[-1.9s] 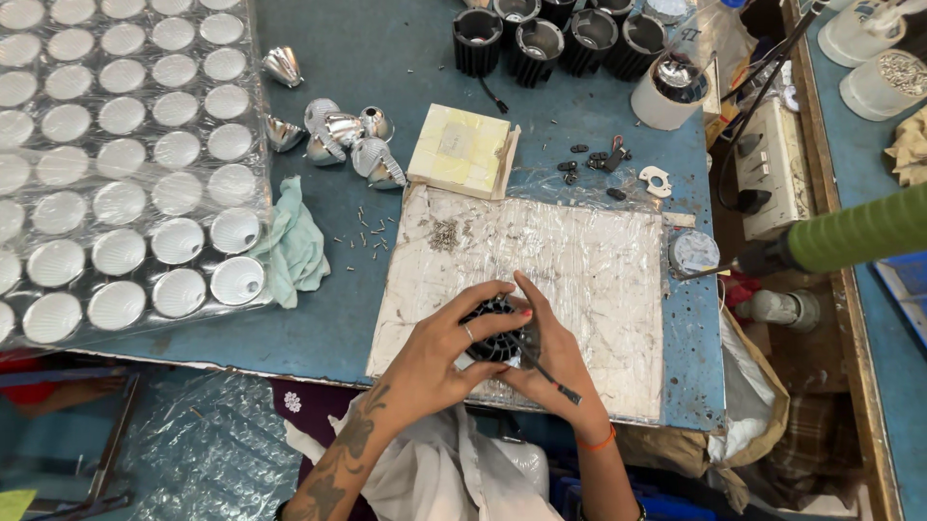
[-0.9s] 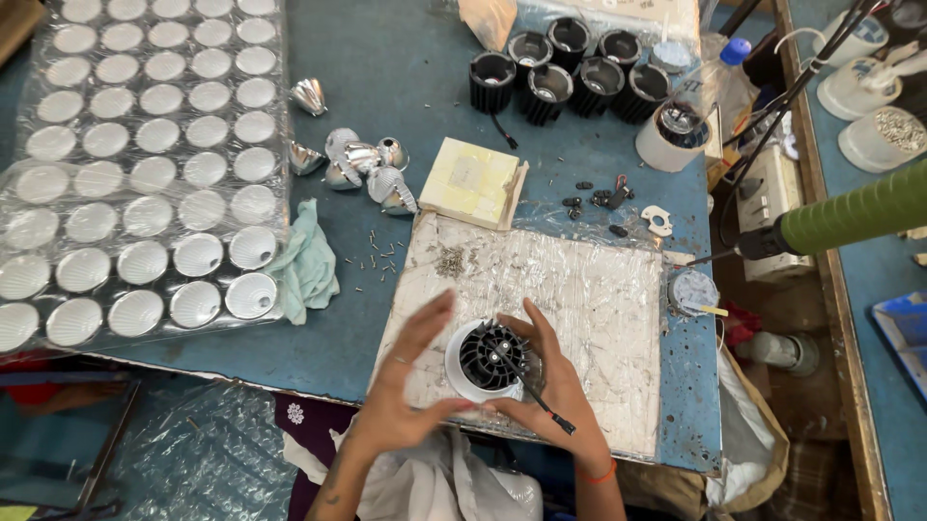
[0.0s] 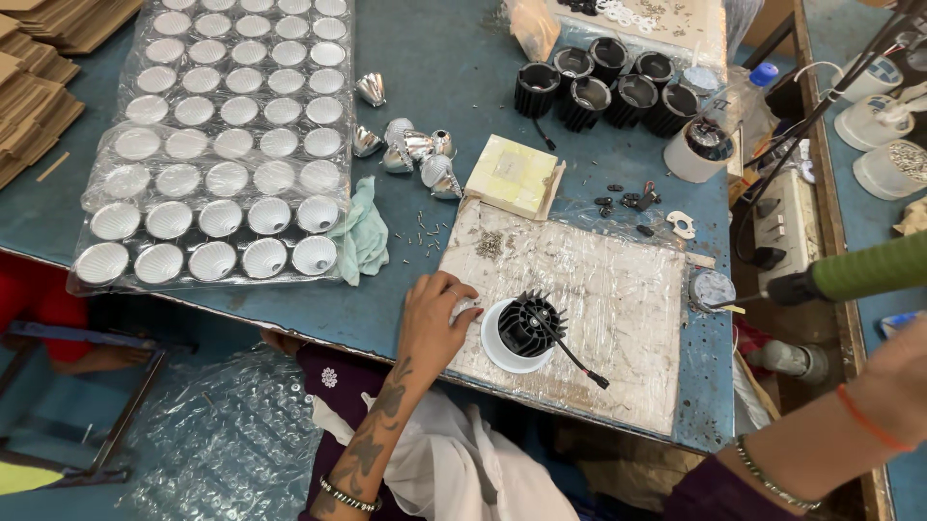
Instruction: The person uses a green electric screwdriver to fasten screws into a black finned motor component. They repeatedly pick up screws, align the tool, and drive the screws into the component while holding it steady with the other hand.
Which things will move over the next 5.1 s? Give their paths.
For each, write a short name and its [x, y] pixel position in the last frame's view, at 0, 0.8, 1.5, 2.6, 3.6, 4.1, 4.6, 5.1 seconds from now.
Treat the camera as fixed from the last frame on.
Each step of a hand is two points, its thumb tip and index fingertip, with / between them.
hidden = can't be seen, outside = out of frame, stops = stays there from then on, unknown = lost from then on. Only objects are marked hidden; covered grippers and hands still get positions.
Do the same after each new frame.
green electric screwdriver: [876, 269] [882, 364] [900, 388] [854, 378] [840, 375] [840, 362] [796, 305] [775, 296]
small metal screw: hidden hidden [584, 415] [576, 395] [577, 393] [574, 372] [556, 342] hidden
left hand: [476, 310]/[473, 298] [492, 376]/[498, 361] [577, 407]/[576, 402] [579, 397]/[578, 389] [578, 394]/[578, 385] [575, 371]/[546, 339] [561, 344]/[538, 308] [558, 343]/[544, 310]
right hand: outside outside/[911, 327] outside/[824, 372] outside/[787, 367] outside/[790, 364] outside/[792, 350] [926, 372]/[744, 296] [894, 365]/[717, 287]

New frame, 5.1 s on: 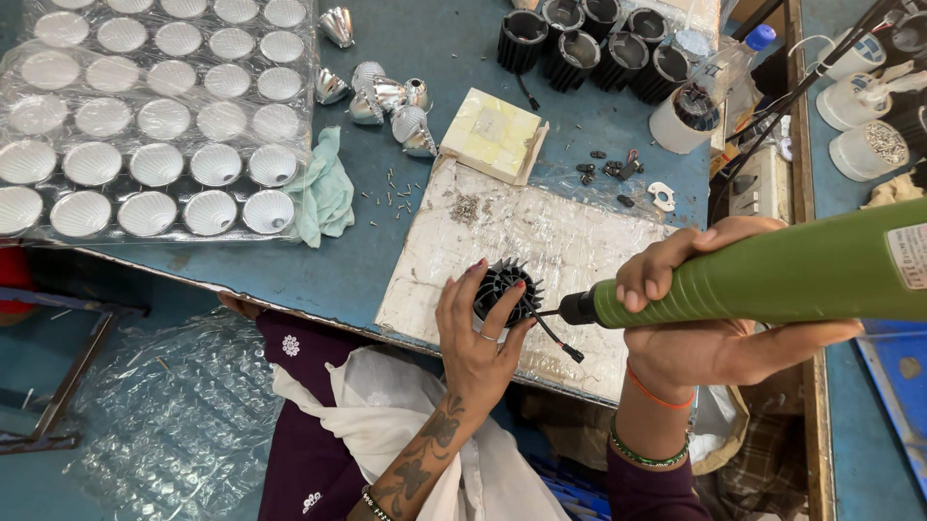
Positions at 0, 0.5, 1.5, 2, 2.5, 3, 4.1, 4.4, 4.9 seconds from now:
green electric screwdriver: [768, 275] [768, 279] [769, 293] [754, 288] [753, 287] [738, 287] [720, 267] [802, 253] [834, 306]
left hand: [531, 318]/[518, 284] [528, 321]/[519, 282] [528, 323]/[519, 284] [526, 325]/[520, 286] [528, 324]/[520, 287] [527, 325]/[522, 288] [523, 337]/[521, 296] [522, 338]/[521, 291] [521, 354]/[476, 237]
right hand: [881, 350]/[703, 265] [867, 353]/[695, 263] [872, 373]/[699, 278] [834, 365]/[684, 260] [786, 368]/[658, 253] [763, 366]/[641, 257] [755, 348]/[621, 258] [876, 330]/[721, 248] outside/[805, 293]

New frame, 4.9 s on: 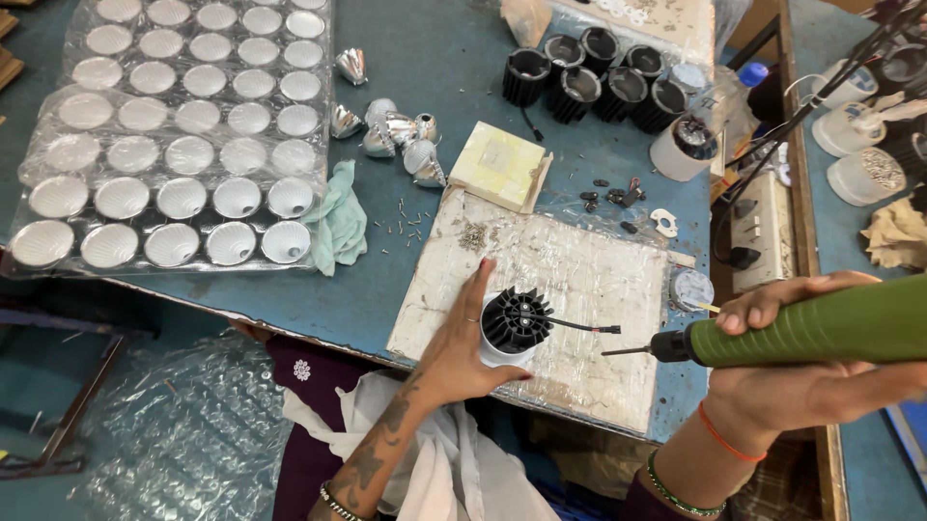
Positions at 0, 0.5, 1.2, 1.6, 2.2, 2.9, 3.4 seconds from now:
green electric screwdriver: [826, 327] [779, 313] [748, 336] [758, 338] [774, 345] [777, 338] [774, 349]
left hand: [523, 375]/[478, 261] [516, 365]/[510, 283] [517, 357]/[509, 297] [521, 350]/[507, 293] [531, 340]/[508, 292] [479, 340]/[448, 280] [376, 261]/[379, 246]
right hand: outside/[797, 314] [856, 374]/[749, 307] [835, 404]/[737, 325] [829, 404]/[732, 325] [848, 395]/[738, 327] [843, 386]/[730, 322] [845, 397]/[725, 328]

